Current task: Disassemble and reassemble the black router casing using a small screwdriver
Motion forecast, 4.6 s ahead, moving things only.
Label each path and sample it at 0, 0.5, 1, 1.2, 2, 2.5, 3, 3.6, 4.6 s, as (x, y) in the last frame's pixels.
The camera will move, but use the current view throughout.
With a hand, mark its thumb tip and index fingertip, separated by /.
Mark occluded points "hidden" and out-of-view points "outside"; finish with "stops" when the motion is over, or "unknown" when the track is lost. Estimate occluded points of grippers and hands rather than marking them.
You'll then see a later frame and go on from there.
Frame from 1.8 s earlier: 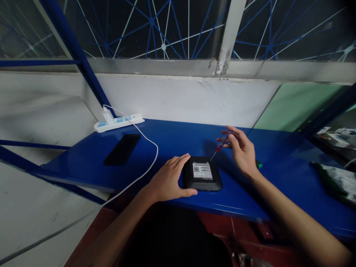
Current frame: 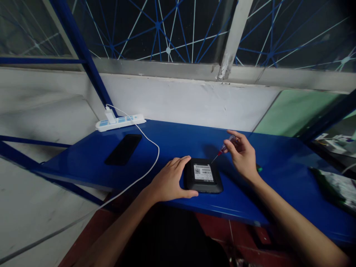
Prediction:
black router with white label: (203, 176) (203, 176) (204, 176) (203, 175) (200, 167) stops
small screwdriver with clear and red handle: (221, 151) (221, 150) (221, 150) (221, 150) (220, 155) stops
left hand: (196, 195)/(193, 157) (196, 196)/(192, 158) (197, 196)/(193, 157) (197, 195)/(193, 158) (195, 185)/(188, 154) (194, 183)/(187, 155) (193, 182)/(187, 155) (193, 182)/(189, 155) (192, 181)/(189, 164)
right hand: (225, 141)/(227, 131) (233, 139)/(231, 127) (230, 139)/(228, 129) (227, 141)/(228, 130) (221, 146)/(223, 134) (227, 142)/(223, 135) (221, 147)/(222, 136) (225, 144)/(221, 137) (223, 145)/(224, 132)

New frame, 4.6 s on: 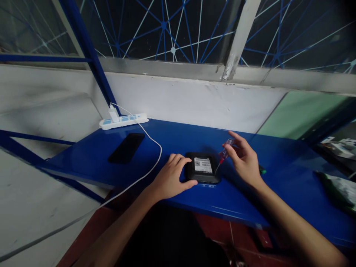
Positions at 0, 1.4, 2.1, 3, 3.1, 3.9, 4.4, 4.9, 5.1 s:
small screwdriver with clear and red handle: (222, 159) (221, 160) (205, 153) stops
left hand: (194, 181)/(192, 165) (193, 182)/(193, 167) (194, 181)/(195, 167) (193, 180)/(195, 169) stops
right hand: (226, 147)/(227, 133) (225, 149)/(225, 135) (208, 142)/(210, 129) (215, 144)/(213, 138) (218, 144)/(213, 134) (213, 148)/(214, 131) (214, 147)/(211, 135) (213, 147)/(211, 133) (214, 148)/(215, 131)

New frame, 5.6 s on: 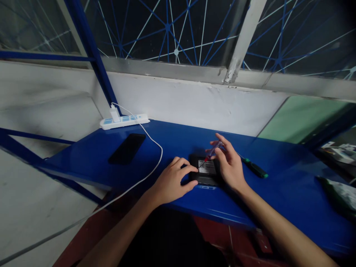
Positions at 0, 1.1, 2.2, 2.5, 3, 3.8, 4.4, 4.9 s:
small screwdriver with clear and red handle: (207, 158) (223, 147) stops
right hand: (216, 149)/(215, 135) (226, 141)/(237, 129) (235, 137)/(234, 131) (232, 138)/(234, 134) (230, 139)/(233, 132) (233, 138)/(234, 134) (233, 138)/(233, 133) (236, 137)/(235, 131)

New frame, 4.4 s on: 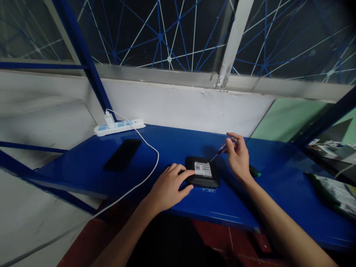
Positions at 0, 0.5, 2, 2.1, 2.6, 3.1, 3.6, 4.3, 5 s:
small screwdriver with clear and red handle: (220, 151) (220, 150) (214, 159) stops
right hand: (227, 140)/(227, 135) (229, 139)/(229, 133) (215, 148)/(217, 140) (216, 147)/(217, 141) (217, 146)/(219, 143) (218, 145)/(218, 143) (221, 145)/(218, 140) (223, 145)/(217, 142) (219, 145)/(218, 140)

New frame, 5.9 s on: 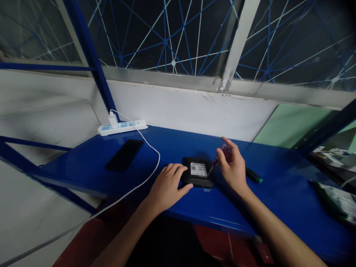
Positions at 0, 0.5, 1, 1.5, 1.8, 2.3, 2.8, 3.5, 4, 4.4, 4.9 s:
small screwdriver with clear and red handle: (215, 162) (205, 161) (203, 163) (203, 162) (204, 162) (204, 163) (203, 163) (204, 163) (204, 163) (203, 161) (228, 152)
right hand: (218, 152)/(221, 138) (209, 157)/(213, 147) (208, 159)/(210, 149) (212, 155)/(210, 147) (214, 154)/(213, 145) (211, 156)/(210, 152) (213, 155)/(209, 148) (211, 156)/(209, 149) (211, 155)/(209, 148) (209, 155)/(210, 142) (224, 149)/(224, 144)

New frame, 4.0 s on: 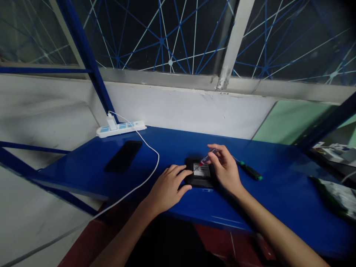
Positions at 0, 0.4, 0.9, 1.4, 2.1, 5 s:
small screwdriver with clear and red handle: (202, 162) (202, 161) (227, 151) (227, 165) stops
screwdriver with green and black handle: (247, 168) (247, 168) (247, 168) (252, 157) (257, 145) (251, 170)
right hand: (210, 154)/(208, 147) (209, 155)/(209, 141) (224, 148)/(223, 143) (232, 153)/(235, 155) (258, 146)/(263, 148) (257, 175)/(270, 168)

